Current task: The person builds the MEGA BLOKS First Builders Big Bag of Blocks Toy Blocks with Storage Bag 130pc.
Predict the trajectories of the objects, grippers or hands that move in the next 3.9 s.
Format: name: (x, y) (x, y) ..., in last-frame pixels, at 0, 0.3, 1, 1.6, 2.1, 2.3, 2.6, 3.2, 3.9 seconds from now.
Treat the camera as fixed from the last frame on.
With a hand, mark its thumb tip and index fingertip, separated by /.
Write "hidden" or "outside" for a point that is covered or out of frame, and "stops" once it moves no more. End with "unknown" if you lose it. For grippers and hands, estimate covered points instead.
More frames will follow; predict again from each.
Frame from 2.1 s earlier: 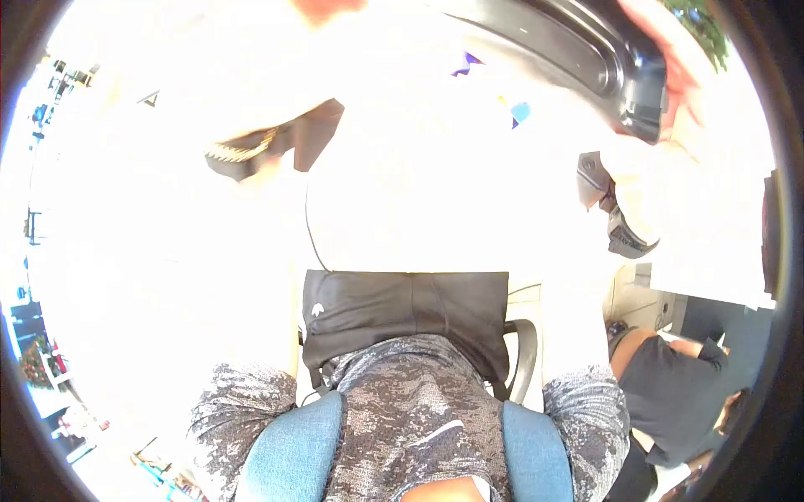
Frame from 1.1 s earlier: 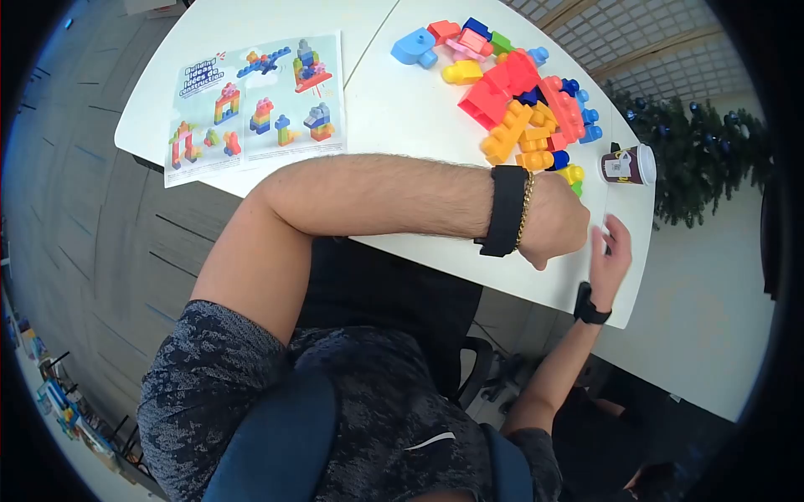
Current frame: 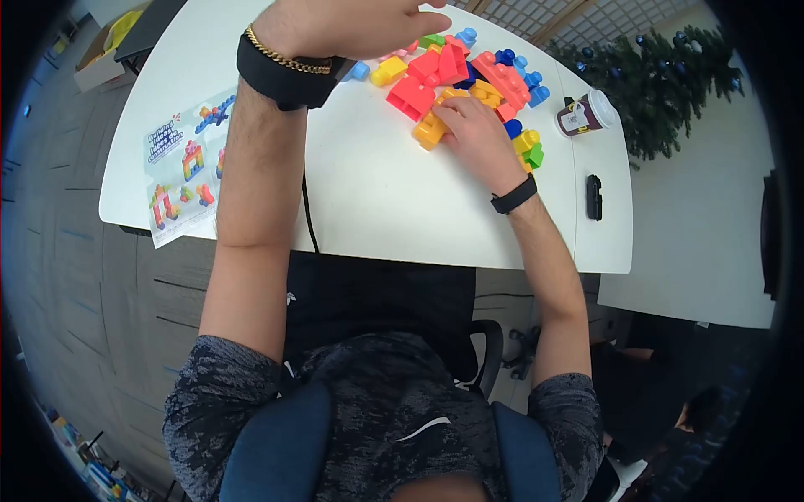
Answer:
long orange four-stud block: (435, 124) (425, 149) (404, 133) stops
red two-stud block: (411, 98) (411, 98) (411, 98) (427, 71) (409, 147) (406, 154) stops
red sloped block: (452, 65) (452, 65) (452, 65) (452, 65) (452, 65) (452, 65) (440, 78) (487, 152) (472, 202)
red sloped block: (425, 68) (425, 68) (425, 68) (425, 68) (425, 68) (425, 68) hidden hidden (410, 9)
left hand: (445, 22)/(432, 7) (443, 32)/(420, 12) (420, 28)/(406, 15) (417, 27)/(407, 20) (406, 19)/(399, 10) (423, 56)/(429, 46) (413, 83)/(425, 59) (420, 75)/(426, 53) (425, 24)/(426, 1)
right hand: (445, 130)/(437, 109) (430, 155)/(431, 132) (410, 114)/(432, 100) (427, 83)/(446, 53) (414, 155)/(424, 128) (447, 86)/(461, 65) (432, 81)/(443, 64) (490, 145)/(490, 113) (461, 203)/(476, 182)

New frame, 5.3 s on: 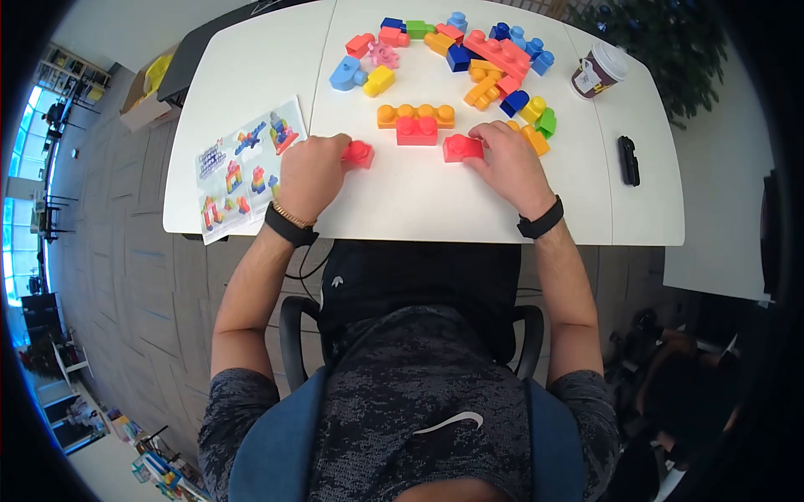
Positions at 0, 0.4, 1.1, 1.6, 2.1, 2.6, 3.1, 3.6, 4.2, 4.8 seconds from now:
red sloped block: (462, 148) (455, 134) (450, 131) (451, 139) stops
red sloped block: (357, 154) (379, 136) (378, 132) (369, 135) stops
small coral one-stud block: (359, 45) (359, 45) (359, 45) (359, 45) (338, 22) (369, 90) (371, 103) (380, 109) (386, 116) (386, 116)
small coral one-stud block: (393, 36) (393, 36) (393, 36) (393, 36) (391, 38) (402, 45) (403, 95) (404, 107) stops
small coral one-stud block: (450, 31) (450, 31) (450, 31) (450, 31) (450, 31) (450, 31) (450, 31) (450, 31) (442, 32) (432, 92)
left hand: (357, 159)/(342, 145) (379, 146)/(366, 131) (385, 150)/(360, 134) (361, 36)/(346, 24) (354, 41)/(347, 29) (381, 104)/(385, 84) (379, 117)/(377, 98) (372, 119)/(374, 100) (386, 158)/(365, 92) (394, 150)/(377, 85)
right hand: (469, 158)/(475, 135) (460, 145)/(467, 124) (455, 145)/(464, 117) (415, 46)/(419, 32) (396, 43)/(390, 29) (408, 55)/(401, 36) (411, 96)/(404, 84) (409, 106)/(406, 90) (449, 31)/(446, 25) (437, 103)/(423, 73)

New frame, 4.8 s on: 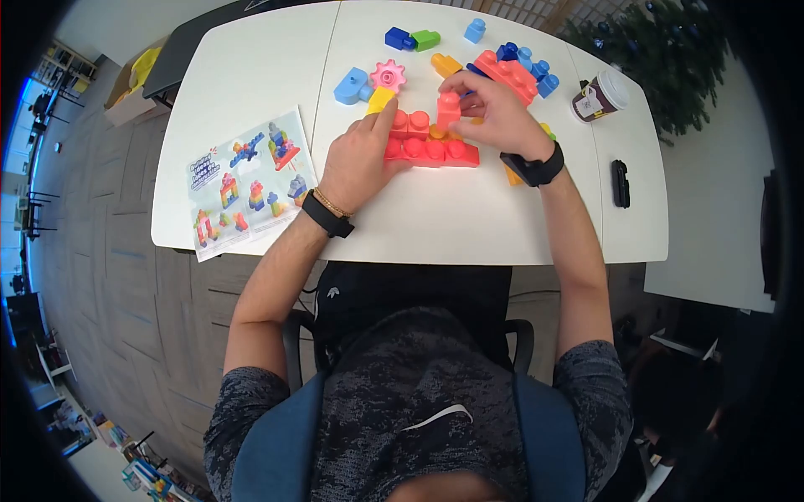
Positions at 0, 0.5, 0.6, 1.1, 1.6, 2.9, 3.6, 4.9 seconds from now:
small coral one-stud block: (448, 109) (442, 126) stops
small coral one-stud block: (515, 108) (515, 108) (514, 107) (508, 103) (532, 88) (461, 133) stops
long coral four-stud block: (507, 75) (507, 75) (507, 75) (507, 75) (507, 75) (507, 75) (492, 90) (521, 89)
left hand: (406, 163)/(395, 98) (407, 160)/(411, 104) (408, 163)/(411, 104) (426, 168)/(419, 102) (435, 152)/(425, 95) (412, 160)/(406, 107) (412, 164)/(389, 94) (406, 186)/(399, 152)
right hand: (454, 121)/(442, 90) (440, 132)/(445, 114) (466, 107)/(475, 90) (503, 116)/(517, 97) (535, 94)/(525, 75) (456, 135)/(451, 109) (504, 105)/(509, 83) (524, 102)/(526, 84)

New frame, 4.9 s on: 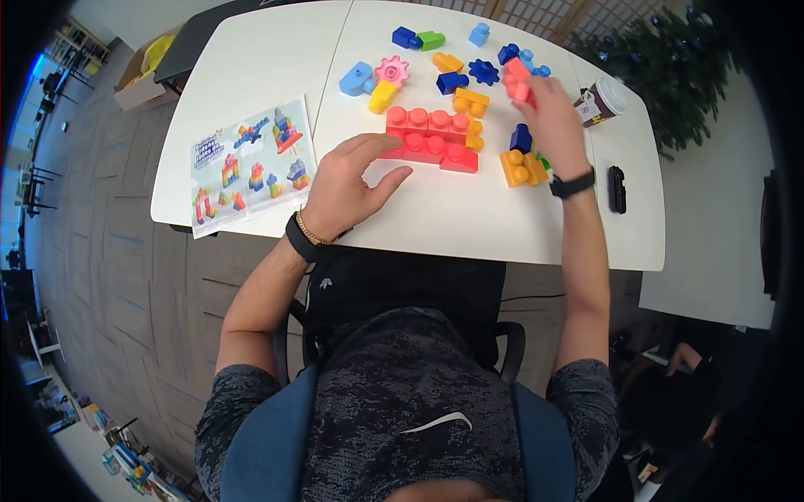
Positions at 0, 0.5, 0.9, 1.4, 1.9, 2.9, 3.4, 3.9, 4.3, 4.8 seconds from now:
long coral four-stud block: (519, 83) (442, 189) (430, 167) (436, 142) (434, 139) (435, 130) (437, 139) stops
orange two-stud block: (474, 134) (474, 134) (474, 134) (474, 134) (474, 134) (474, 134) (495, 131) (436, 129) (392, 110) (413, 115)
orange two-stud block: (470, 102) (470, 102) (470, 102) (470, 102) (470, 102) (470, 102) (470, 102) (470, 102) (469, 95) (485, 90)
left hand: (404, 168)/(399, 135) (421, 214)/(420, 168) (402, 185)/(399, 147) (404, 149)/(401, 113) (392, 143)/(396, 109) (397, 137)/(401, 95) (402, 132)/(408, 95) (444, 163)/(434, 108) (394, 135)/(382, 87) (410, 130)/(424, 81)
right hand: (523, 100)/(526, 82) (480, 176)/(464, 159) (462, 172)/(458, 149) (462, 155)/(474, 131) (460, 153)/(472, 133) (460, 148)/(483, 118) (496, 141)/(490, 116) (444, 143)/(433, 117) (477, 91)/(473, 74) (485, 94)/(484, 74)

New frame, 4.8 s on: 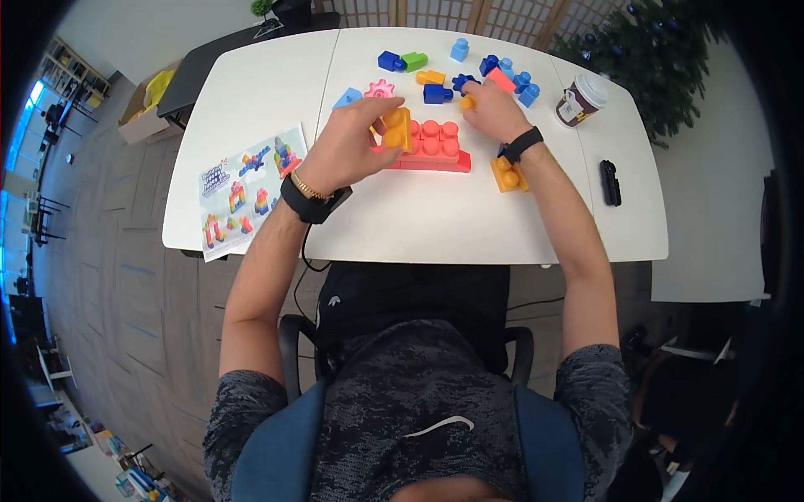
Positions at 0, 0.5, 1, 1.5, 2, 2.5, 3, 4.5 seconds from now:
orange two-stud block: (396, 129) (409, 131) (411, 131) (412, 142) stops
orange two-stud block: (467, 102) (477, 107) (431, 134) (432, 142) stops
orange two-stud block: (505, 174) (505, 174) (505, 174) (505, 174) (505, 174) (505, 174) (505, 174) (419, 118)
left hand: (397, 144)/(405, 98) (406, 139)/(416, 96) (409, 146)/(412, 92) (413, 157)/(410, 94) (353, 132)/(341, 123) (370, 130)/(366, 108) (365, 143)/(360, 117) (417, 167)/(400, 113)
right hand: (469, 105)/(467, 87) (477, 104)/(476, 93) (428, 120)/(426, 108) (481, 88)/(495, 73) (495, 169)/(505, 157) (505, 106)/(519, 95) (506, 109)/(514, 100) (433, 132)/(426, 99)

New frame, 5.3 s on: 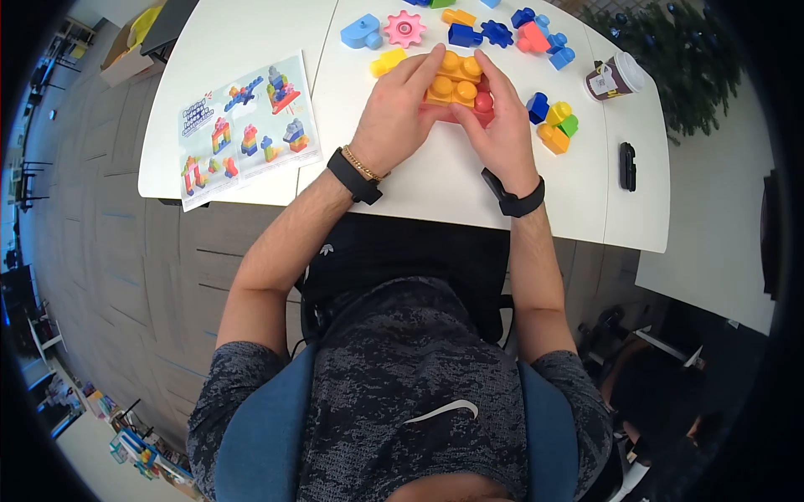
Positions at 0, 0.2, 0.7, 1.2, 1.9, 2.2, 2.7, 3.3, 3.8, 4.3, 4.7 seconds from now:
light blue block with axle peg: (362, 31) (362, 31) (362, 31) (362, 31) (362, 31) (368, 26) (318, 49) (293, 121) (339, 125) (419, 131) (427, 140)
dark blue gear: (496, 34) (496, 34) (496, 34) (496, 34) (496, 34) (496, 34) (496, 34) (494, 32) (510, 14) (447, 129) (450, 142)
left hand: (446, 106)/(446, 44) (440, 101)/(444, 46) (437, 100)/(447, 46) (439, 99)/(448, 44) (451, 100)/(441, 41) (386, 32)/(377, 4) (334, 30)/(333, 26) (267, 77)/(317, 85) (347, 124)/(352, 80) (466, 177)/(438, 94) (474, 164)/(438, 107)
right hand: (458, 103)/(479, 50) (458, 103)/(476, 53) (458, 103)/(478, 53) (458, 101)/(476, 51) (464, 107)/(485, 53) (477, 138)/(496, 94) (554, 65)/(564, 53) (503, 27)/(498, 12) (516, 17)/(517, 5) (467, 148)/(470, 118) (477, 158)/(476, 135)

